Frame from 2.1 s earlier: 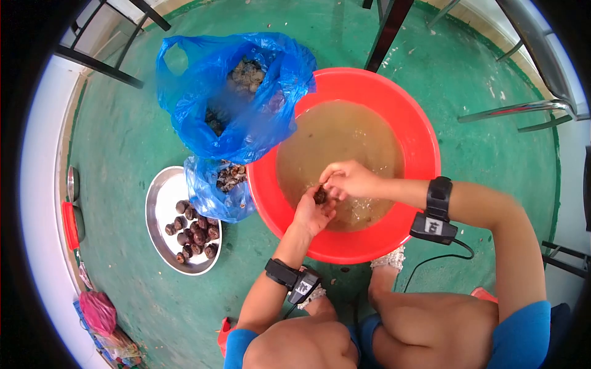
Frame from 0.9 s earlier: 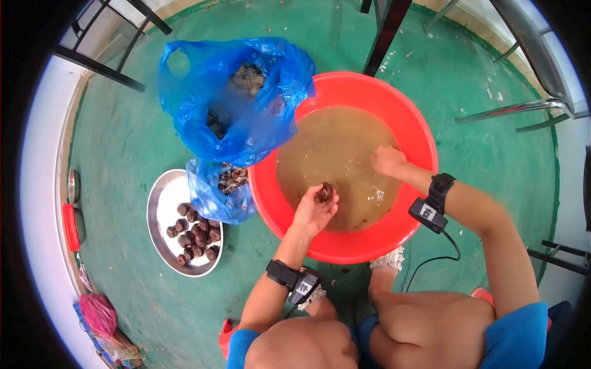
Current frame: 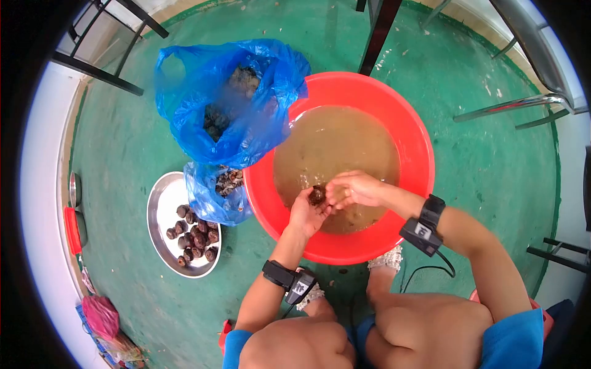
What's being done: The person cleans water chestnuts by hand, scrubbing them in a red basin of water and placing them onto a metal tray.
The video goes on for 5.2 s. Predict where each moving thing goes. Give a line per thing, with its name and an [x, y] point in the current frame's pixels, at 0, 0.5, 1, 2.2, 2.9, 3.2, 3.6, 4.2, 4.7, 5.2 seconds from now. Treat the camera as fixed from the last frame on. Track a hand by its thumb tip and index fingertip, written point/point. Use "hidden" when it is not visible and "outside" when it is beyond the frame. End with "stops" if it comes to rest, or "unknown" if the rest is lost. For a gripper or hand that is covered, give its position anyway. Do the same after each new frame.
dark brown water chestnut: [318, 196] [324, 200] [317, 193] [324, 191] [328, 191] [317, 195] [319, 195] [319, 193] [330, 187] [325, 193]
left hand: [311, 186]/[322, 188] [315, 177]/[331, 182] [311, 182]/[325, 188] [317, 179]/[333, 185] [318, 180]/[336, 183] [310, 184]/[322, 188] [316, 184]/[325, 189] [311, 184]/[321, 186] [311, 176]/[331, 180] [318, 179]/[333, 189]
right hand: [335, 184]/[331, 190] [320, 188]/[324, 193] [355, 178]/[358, 182] [322, 203]/[325, 184] [331, 171]/[331, 182] [357, 187]/[363, 187] [330, 195]/[325, 196] [342, 201]/[345, 194] [325, 197]/[334, 181] [332, 181]/[336, 185]

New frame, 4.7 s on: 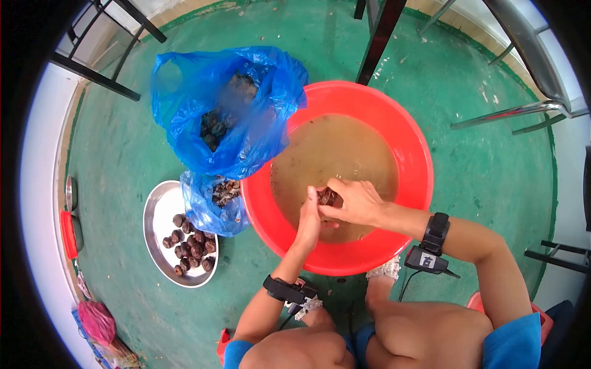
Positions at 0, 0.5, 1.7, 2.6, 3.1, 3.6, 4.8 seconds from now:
left hand: [310, 188]/[329, 191] [317, 190]/[333, 200] [315, 195]/[327, 196] [319, 190]/[336, 193] [315, 196]/[316, 187] [317, 196]/[315, 181] [319, 193]/[322, 185]
right hand: [324, 209]/[333, 192] [332, 193]/[335, 197] [329, 207]/[323, 202] [333, 202]/[334, 193] [346, 190]/[350, 191] [345, 191]/[348, 194] [343, 194]/[345, 197]

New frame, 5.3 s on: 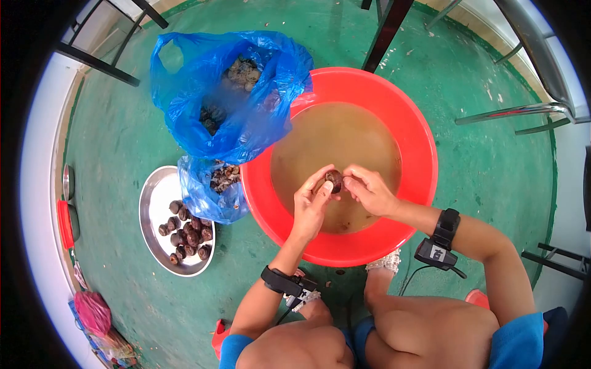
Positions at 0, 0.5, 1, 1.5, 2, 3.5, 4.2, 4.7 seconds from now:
dark brown water chestnut: [333, 181] [309, 199] [323, 187] [328, 193] [324, 183] [324, 185] [322, 195] [313, 188]
left hand: [330, 183]/[333, 169] [307, 188]/[309, 189] [309, 175]/[332, 180] [314, 177]/[339, 192] [322, 186]/[322, 170] [309, 177]/[322, 164] [307, 176]/[332, 185] [301, 177]/[321, 180]
right hand: [347, 181]/[348, 183] [372, 170]/[378, 171] [328, 198]/[325, 175] [331, 182]/[325, 182] [339, 187]/[342, 183] [338, 192]/[341, 198] [336, 185]/[340, 197] [363, 170]/[370, 172]

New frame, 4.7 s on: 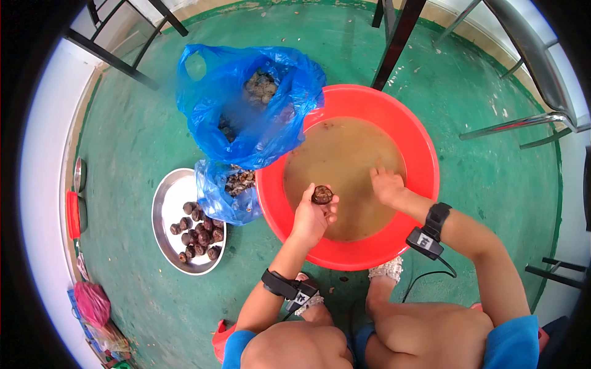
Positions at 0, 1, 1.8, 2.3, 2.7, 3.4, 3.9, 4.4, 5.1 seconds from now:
dark brown water chestnut: [321, 195] [362, 167] [336, 201] [338, 195] [336, 204] [337, 199] [337, 195] [320, 201] [325, 199]
left hand: [311, 184]/[330, 188] [305, 182]/[337, 189] [312, 192]/[329, 197] [311, 187]/[336, 188] [299, 179]/[323, 176] [302, 183]/[314, 183] [326, 178]/[341, 180] [312, 190]/[332, 166] [319, 186]/[320, 175]
right hand: [369, 181]/[375, 184] [355, 158]/[350, 171] [328, 193]/[326, 206] [331, 186]/[331, 204] [329, 191]/[332, 213] [347, 192]/[358, 196] [339, 201]/[336, 179] [333, 192]/[332, 202] [332, 195]/[337, 190]

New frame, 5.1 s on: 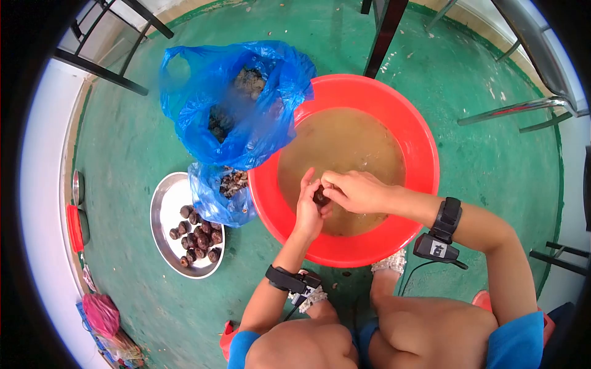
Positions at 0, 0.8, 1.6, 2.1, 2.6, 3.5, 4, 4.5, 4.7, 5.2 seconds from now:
left hand: [314, 183]/[315, 171] [310, 181]/[325, 188] [307, 176]/[322, 168] [311, 181]/[323, 177] [314, 187]/[327, 182] [320, 186]/[330, 178] [312, 188]/[323, 184] [321, 185]/[333, 181] [319, 186]/[329, 177] [319, 184]/[331, 175]
right hand: [327, 192]/[332, 186] [326, 198]/[329, 203] [323, 198]/[323, 197] [344, 173]/[349, 178] [326, 185]/[327, 184] [326, 179]/[329, 187] [336, 188]/[334, 190] [328, 184]/[326, 188] [329, 191]/[324, 192] [326, 190]/[324, 191]

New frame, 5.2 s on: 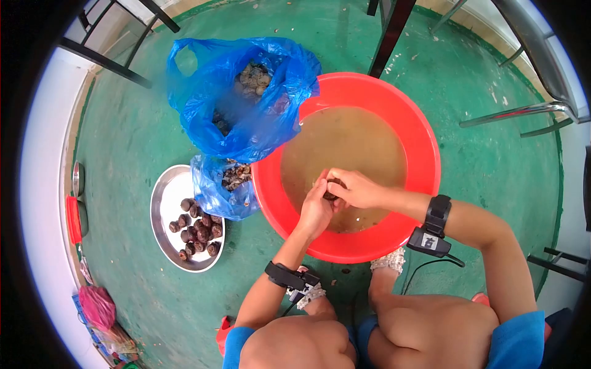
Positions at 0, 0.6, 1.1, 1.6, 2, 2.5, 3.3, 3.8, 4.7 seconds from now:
left hand: [322, 179]/[334, 171] [313, 180]/[325, 174] [318, 177]/[331, 181] [319, 175]/[334, 184] [319, 176]/[335, 186] [322, 180]/[331, 181] [325, 182]/[331, 182] stops
right hand: [329, 185]/[326, 186] [362, 167]/[364, 170] [333, 184]/[331, 181] [334, 180]/[333, 183] [334, 181]/[334, 184] [363, 164]/[364, 169] [375, 172]/[377, 171] [349, 173]/[346, 174] [379, 174]/[382, 176]

